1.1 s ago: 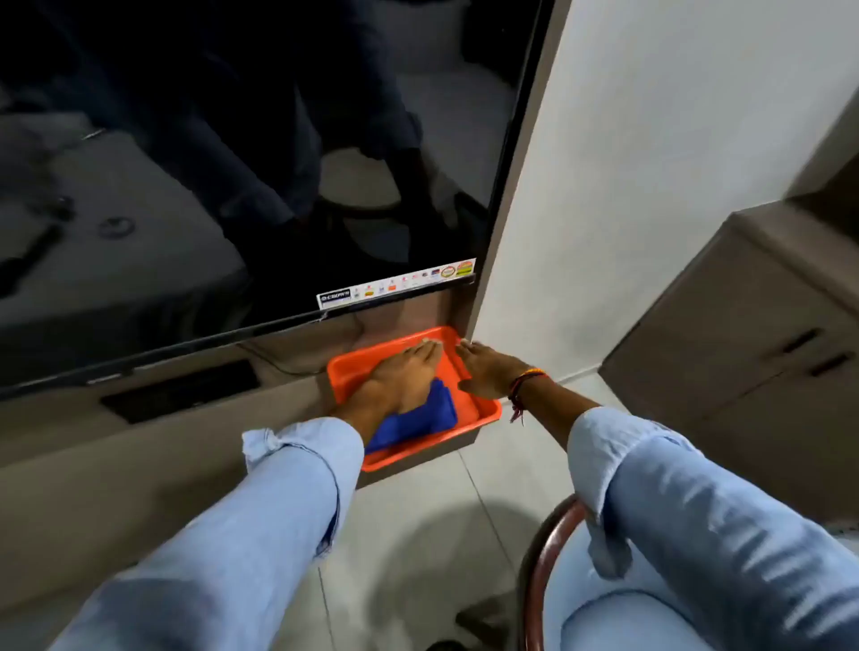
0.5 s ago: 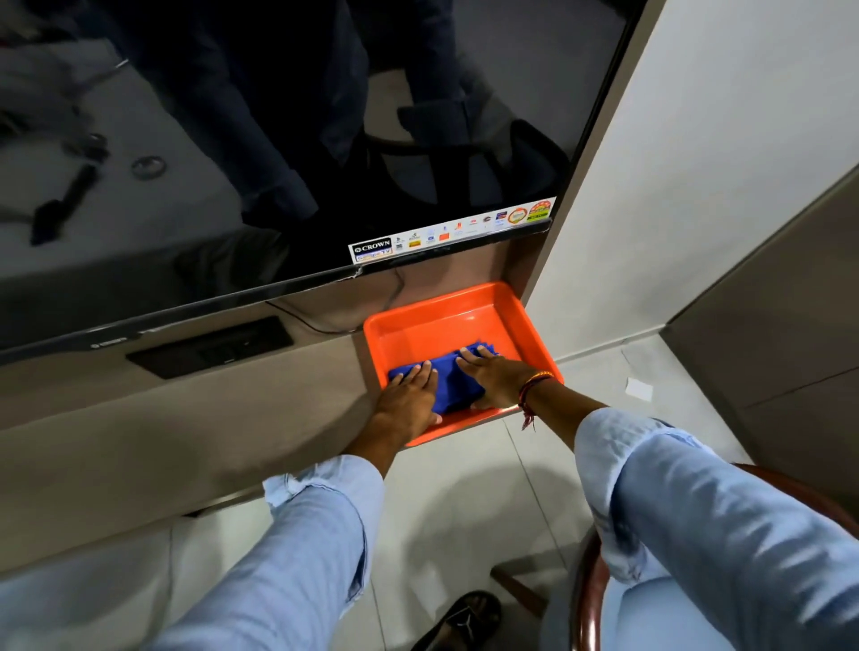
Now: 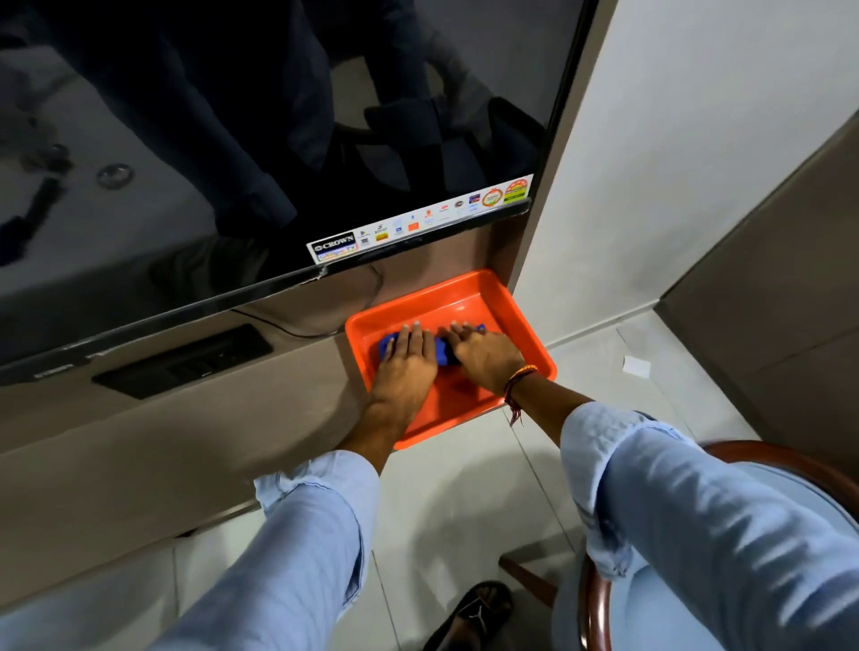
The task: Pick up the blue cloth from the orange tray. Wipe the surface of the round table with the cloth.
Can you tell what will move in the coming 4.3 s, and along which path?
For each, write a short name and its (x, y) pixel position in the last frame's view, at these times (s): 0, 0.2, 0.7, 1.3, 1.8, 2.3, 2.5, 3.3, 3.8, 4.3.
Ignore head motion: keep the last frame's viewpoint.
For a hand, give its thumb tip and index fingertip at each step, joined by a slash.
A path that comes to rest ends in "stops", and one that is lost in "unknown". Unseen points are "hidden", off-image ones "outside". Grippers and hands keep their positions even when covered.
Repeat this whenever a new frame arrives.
blue cloth: (438, 349) (486, 322) outside outside outside outside outside outside outside outside
left hand: (417, 357)/(421, 326) (452, 333)/(462, 299) outside outside outside outside outside outside outside outside
right hand: (463, 348)/(450, 325) (513, 323)/(507, 312) outside outside outside outside outside outside outside outside

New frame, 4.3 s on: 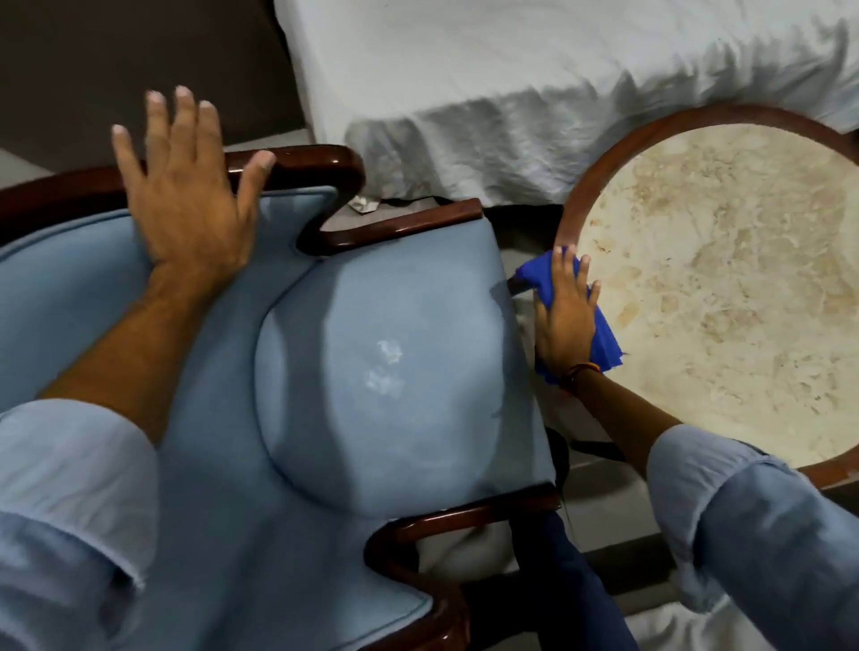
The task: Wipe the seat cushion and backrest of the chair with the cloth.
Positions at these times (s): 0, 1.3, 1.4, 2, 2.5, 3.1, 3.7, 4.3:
blue cloth: (570, 315) (434, 365) (410, 331) (379, 427) (287, 407) (147, 397) (102, 544) (132, 393)
left hand: (260, 147)/(188, 94) (222, 146)/(142, 98) (221, 148)/(140, 100) (219, 160)/(145, 92) outside outside outside outside
right hand: (538, 297)/(558, 252) (398, 383)/(389, 337) (372, 346)/(370, 298) (346, 473)/(321, 427) (283, 364)/(268, 378) (103, 370)/(163, 331) (84, 573)/(59, 510) (112, 379)/(144, 344)

